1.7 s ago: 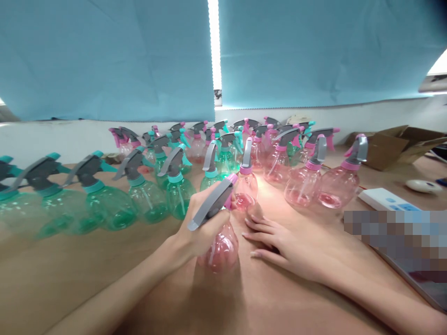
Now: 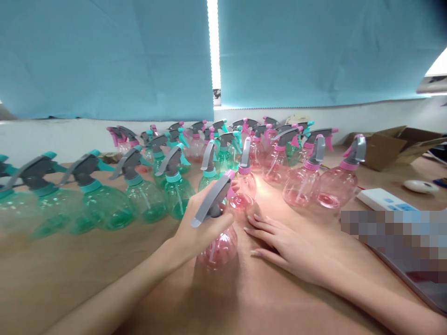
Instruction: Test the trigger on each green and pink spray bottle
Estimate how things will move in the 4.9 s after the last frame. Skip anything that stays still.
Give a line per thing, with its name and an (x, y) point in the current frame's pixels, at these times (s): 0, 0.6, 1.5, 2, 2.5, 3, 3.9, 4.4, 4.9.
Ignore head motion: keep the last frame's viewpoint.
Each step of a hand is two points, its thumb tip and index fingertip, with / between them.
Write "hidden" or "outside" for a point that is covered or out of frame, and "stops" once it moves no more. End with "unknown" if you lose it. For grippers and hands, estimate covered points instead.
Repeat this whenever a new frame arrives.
left hand: (225, 212)/(233, 203) (232, 214)/(239, 178) (232, 213)/(238, 203) (230, 213)/(238, 183) (231, 211)/(238, 181) (232, 210)/(238, 180) (232, 210)/(239, 186) (231, 211)/(231, 208) (227, 212)/(237, 191)

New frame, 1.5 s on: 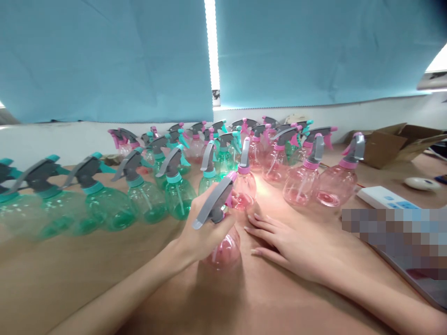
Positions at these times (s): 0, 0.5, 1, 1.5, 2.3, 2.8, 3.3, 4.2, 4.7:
left hand: (232, 212)/(237, 202) (229, 212)/(237, 182) (230, 210)/(237, 181) (232, 210)/(237, 180) (232, 210)/(238, 186) (230, 211)/(231, 207) (227, 212)/(236, 191) (227, 212)/(235, 190) (228, 212)/(235, 185)

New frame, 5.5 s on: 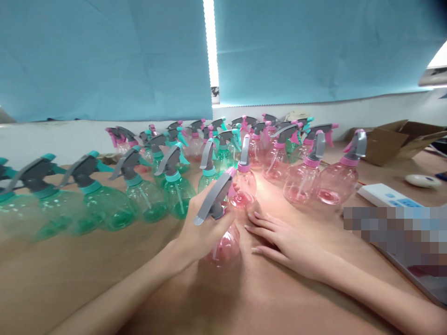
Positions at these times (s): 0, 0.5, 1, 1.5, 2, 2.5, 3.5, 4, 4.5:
pink spray bottle with grey trigger head: (220, 231) (219, 232) (219, 229) (221, 229) (245, 226) (282, 209) (273, 178) stops
left hand: (228, 210)/(234, 200) (226, 211)/(220, 212) (225, 208)/(234, 182) (225, 209)/(234, 192) (260, 201)/(254, 179) (303, 191)/(288, 159) (261, 227)/(261, 214) stops
right hand: (254, 252)/(245, 228) (254, 252)/(246, 227) (254, 251)/(246, 226) (254, 251)/(246, 227) (259, 270)/(246, 214) (281, 220)/(278, 194) (274, 183)/(275, 171) (270, 184)/(274, 167) (317, 175)/(320, 166)

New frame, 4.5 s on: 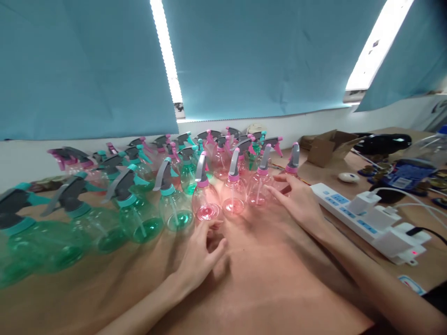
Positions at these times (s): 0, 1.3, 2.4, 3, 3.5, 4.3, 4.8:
pink spray bottle with grey trigger head: (259, 183) (214, 263) (167, 270) (163, 272) (166, 268) stops
left hand: (222, 239)/(221, 227) (228, 249)/(219, 219) (175, 241)/(177, 237) (172, 243)/(171, 244) (174, 241)/(178, 238) stops
right hand: (266, 187)/(270, 178) (199, 291)/(209, 252) (208, 284)/(201, 246) (211, 285)/(202, 248) stops

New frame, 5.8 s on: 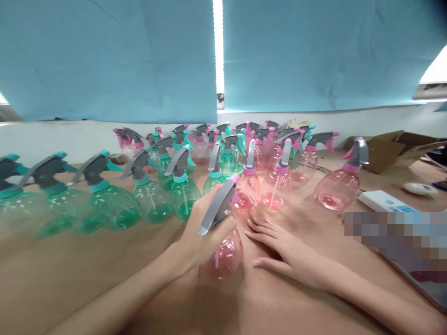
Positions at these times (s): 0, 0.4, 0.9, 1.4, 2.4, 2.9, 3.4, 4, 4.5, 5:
left hand: (228, 217)/(225, 214) (233, 215)/(232, 211) (238, 216)/(237, 205) (237, 216)/(241, 189) (231, 221)/(225, 215) (231, 222)/(235, 210) (231, 218)/(240, 188) (232, 219)/(240, 191) (231, 220)/(239, 192) unknown

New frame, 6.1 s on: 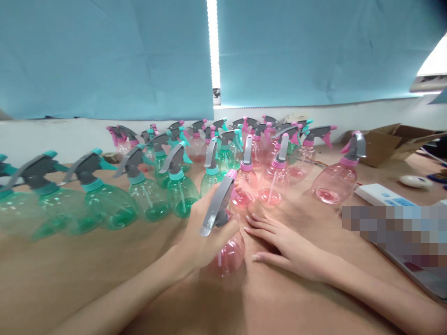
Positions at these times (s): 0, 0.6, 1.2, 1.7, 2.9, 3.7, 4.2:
pink spray bottle with grey trigger head: (224, 237) (224, 237) (223, 238) hidden (330, 211) (309, 172) (305, 170)
left hand: (231, 218)/(235, 202) (232, 217)/(233, 203) (227, 221)/(222, 213) unknown
right hand: (255, 262)/(244, 229) (255, 262)/(244, 229) (254, 261)/(245, 229) (254, 262)/(244, 230) (322, 228)/(317, 204) (301, 181)/(310, 167) (297, 178)/(306, 163)

